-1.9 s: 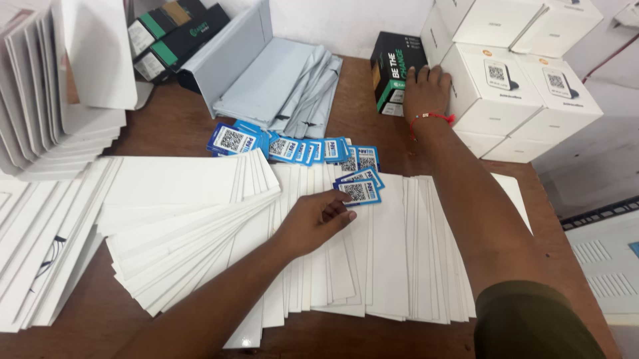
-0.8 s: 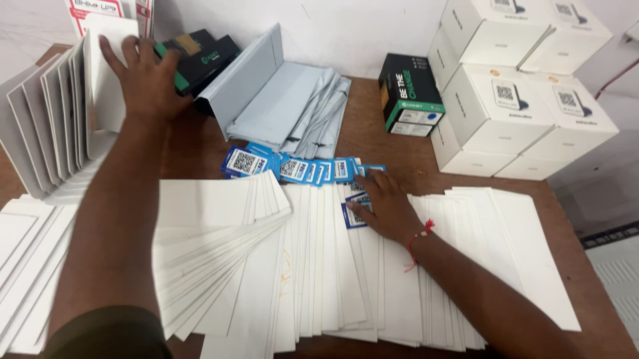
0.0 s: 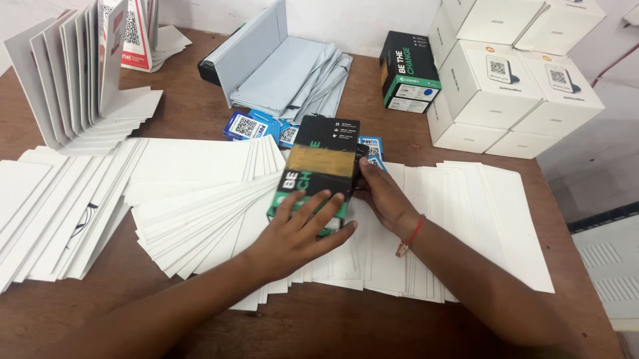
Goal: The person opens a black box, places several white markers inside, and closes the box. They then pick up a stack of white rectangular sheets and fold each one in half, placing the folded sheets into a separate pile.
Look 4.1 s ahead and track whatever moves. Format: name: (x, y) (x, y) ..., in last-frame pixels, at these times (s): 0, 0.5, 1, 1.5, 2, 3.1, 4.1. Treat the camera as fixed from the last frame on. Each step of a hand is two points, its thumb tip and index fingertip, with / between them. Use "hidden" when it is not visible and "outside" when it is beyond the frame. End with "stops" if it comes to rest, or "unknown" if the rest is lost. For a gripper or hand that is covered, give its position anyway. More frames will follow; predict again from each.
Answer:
black box with yellow tape: (319, 170) (338, 150) (382, 102) (323, 154) (333, 152) (331, 141) (313, 136)
black and green box lid: (324, 221) (305, 194) stops
left hand: (328, 240)/(354, 223) (331, 153)/(306, 124) (264, 118)/(296, 99) (240, 135)/(278, 90) (286, 139)/(287, 99) (291, 149)/(280, 72) (290, 143)/(318, 126)
right hand: (364, 159)/(343, 166) (347, 164)/(344, 141) (386, 139)/(386, 81) (345, 187)/(329, 130) (352, 173)/(341, 125) (360, 181)/(356, 116) (323, 178)/(334, 126)

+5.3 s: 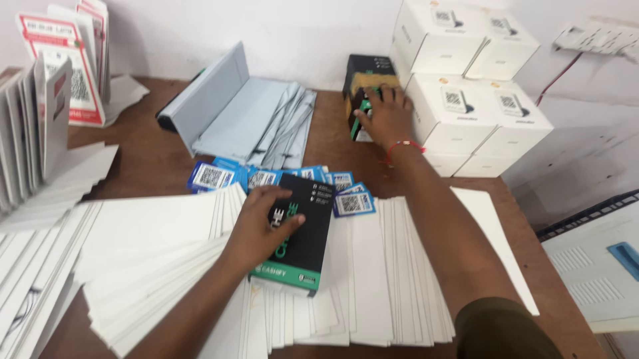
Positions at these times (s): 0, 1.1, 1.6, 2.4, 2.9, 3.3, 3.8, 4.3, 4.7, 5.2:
black and green box lid: (296, 233) (311, 225) (303, 232) (309, 241) (355, 203) (366, 194) (345, 227) stops
black box tray: hidden hidden hidden hidden (279, 214) (266, 207) (241, 209) (244, 216) stops
white marker with pink ends: hidden hidden hidden hidden (394, 275) (394, 275) (394, 275) (377, 269) (336, 260) (339, 259)
white marker with pink ends: hidden hidden hidden hidden (343, 306) (343, 306) (343, 306) (343, 306) (343, 306) (341, 246)
left hand: (301, 219)/(288, 194) (295, 205)/(275, 178) (271, 205)/(288, 189) (280, 212)/(293, 190) (241, 194)/(292, 191) (228, 182)/(269, 180) (218, 181)/(199, 170) (223, 188)/(204, 167) stops
right hand: (356, 113)/(368, 88) (321, 235)/(344, 194) (327, 236)/(326, 203) (331, 252)/(334, 202) (388, 195)/(360, 183) (405, 189)/(382, 176) (410, 193)/(405, 180) (386, 289)/(393, 269) (338, 280)/(347, 264) (345, 268)/(357, 259)

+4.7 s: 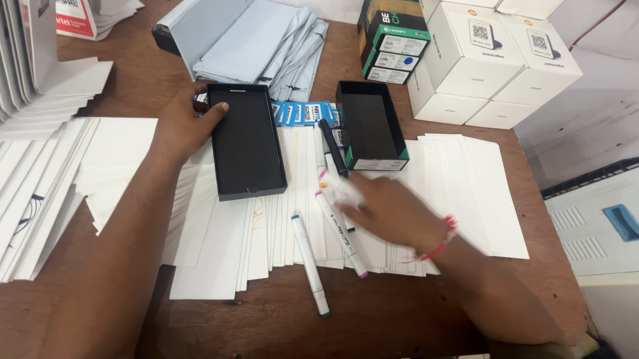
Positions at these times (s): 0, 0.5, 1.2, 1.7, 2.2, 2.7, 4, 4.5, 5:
black box tray: (247, 142) (247, 141) (265, 135) (273, 141) (275, 143) (273, 142) (276, 148) stops
white marker with pink ends: (341, 186) (345, 185) (385, 155) (377, 96) (381, 95) (368, 98) stops
white marker with pink ends: (341, 234) (347, 173) (385, 182) (379, 127) (354, 106) stops
white marker with dark ends: (338, 194) (338, 194) (369, 162) (362, 108) (349, 108) stops
white marker with orange ends: (319, 156) (319, 156) (319, 156) (319, 156) (319, 156) (319, 156) (319, 156) (367, 97) (364, 103)
left hand: (224, 106)/(209, 85) (223, 107)/(207, 88) (234, 99)/(219, 76) (242, 108)/(227, 85) (246, 108)/(231, 86) (244, 107)/(228, 84) (246, 113)/(232, 93) stops
right hand: (341, 207)/(351, 194) (348, 197)/(361, 190) (367, 168)/(371, 167) (363, 104)/(377, 105) (361, 92)/(365, 99) (352, 116)/(355, 106) (336, 135)/(341, 129) (361, 94)/(363, 70) (349, 99)/(355, 102)

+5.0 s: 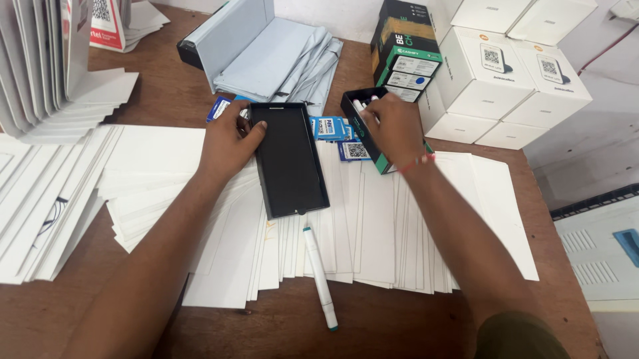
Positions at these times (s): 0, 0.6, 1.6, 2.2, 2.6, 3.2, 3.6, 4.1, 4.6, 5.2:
black and green box lid: (377, 132) (377, 132) (377, 132) (368, 133) (375, 159) (370, 167) (366, 174) (365, 176) (361, 174) (370, 174)
black box tray: (290, 160) (288, 157) (289, 159) (283, 148) (306, 141) (406, 136) (377, 148) (375, 152) (372, 150) (369, 150)
white marker with pink ends: (387, 117) (387, 117) (387, 117) (379, 121) (382, 145) (377, 144) hidden hidden hidden hidden
white marker with pink ends: (375, 125) (375, 125) (375, 125) (369, 133) (372, 155) (368, 157) hidden hidden hidden hidden
white marker with dark ends: (364, 124) (364, 124) (364, 124) (358, 134) (359, 157) (358, 158) hidden hidden hidden hidden
white marker with orange ends: (378, 119) (374, 124) (374, 124) (363, 136) (364, 158) (364, 159) hidden hidden hidden hidden
white marker with green ends: (321, 278) (346, 260) (392, 112) (385, 119) (387, 143) hidden hidden hidden hidden hidden
left hand: (263, 125)/(250, 106) (260, 124)/(247, 103) (262, 125)/(249, 105) (255, 114)/(238, 99) (271, 110)/(261, 90) (334, 105)/(331, 90) (325, 104)/(332, 110) (346, 124)/(341, 114) (349, 132)/(344, 107) (351, 134)/(344, 112)
right hand: (362, 114)/(368, 117) (322, 255)/(332, 245) (385, 118)/(395, 115) (366, 175)/(396, 122) (367, 196)/(391, 145) (397, 195)/(422, 136) (373, 187)/(388, 146) (362, 187)/(384, 151) (356, 196)/(380, 149) (356, 171)/(377, 126)

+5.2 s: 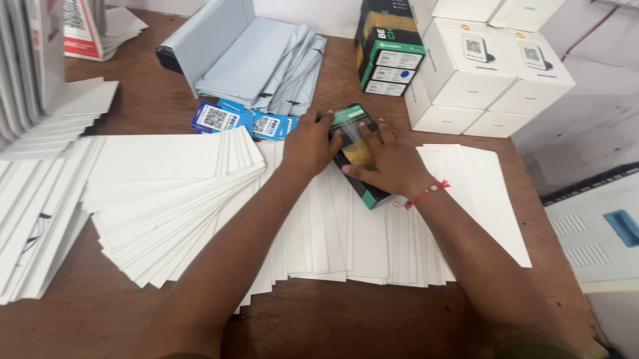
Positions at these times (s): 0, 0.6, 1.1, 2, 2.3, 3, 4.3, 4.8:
black and green box lid: (359, 172) (357, 154) (359, 154) (372, 163) (382, 178) (378, 65) outside (395, 2)
black box tray: (357, 148) (360, 133) (361, 169) (372, 163) (382, 178) hidden hidden hidden
left hand: (339, 133)/(331, 111) (343, 113)/(315, 100) (350, 204)/(370, 197) (335, 196)/(318, 142) (340, 224)/(339, 213) (361, 91)/(355, 80) (375, 35)/(368, 4) outside
right hand: (346, 170)/(365, 124) (357, 176)/(387, 109) (418, 178)/(380, 160) (413, 161)/(425, 109) (412, 143)/(414, 82) (380, 126)/(378, 97) (363, 94)/(379, 50) (327, 146)/(337, 119)

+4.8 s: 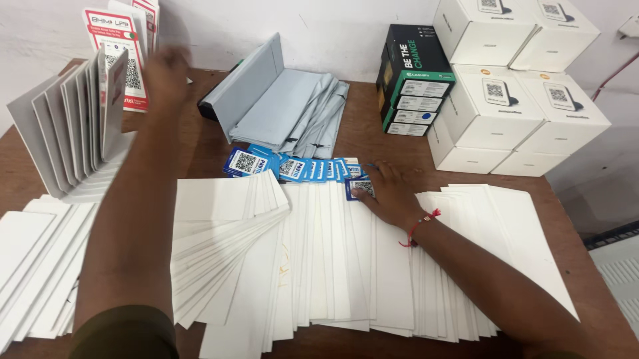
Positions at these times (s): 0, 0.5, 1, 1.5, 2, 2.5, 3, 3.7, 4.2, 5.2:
black box with brown tape: (210, 106) (244, 82) (239, 60) (347, 186) (378, 172) (368, 193) (365, 210) (359, 218) (356, 186) (360, 213)
grey plastic mailer bags: (280, 102) (292, 102) (291, 119) stops
left hand: (183, 48)/(189, 51) (243, 115)/(216, 88) (218, 92)/(234, 88) (323, 228)/(327, 182) (316, 232)/(303, 151) (322, 254)/(307, 164) (325, 235)/(311, 165) (292, 225)/(308, 163) (297, 223)/(299, 153) (313, 235)/(312, 164)
right hand: (357, 193)/(367, 166) (358, 193)/(368, 169) (350, 185)/(353, 157) (410, 189)/(406, 147) (372, 239)/(372, 175) (378, 245)/(367, 187) (368, 249)/(356, 189) (350, 254)/(343, 207) (351, 250)/(349, 197) (363, 245)/(362, 187)

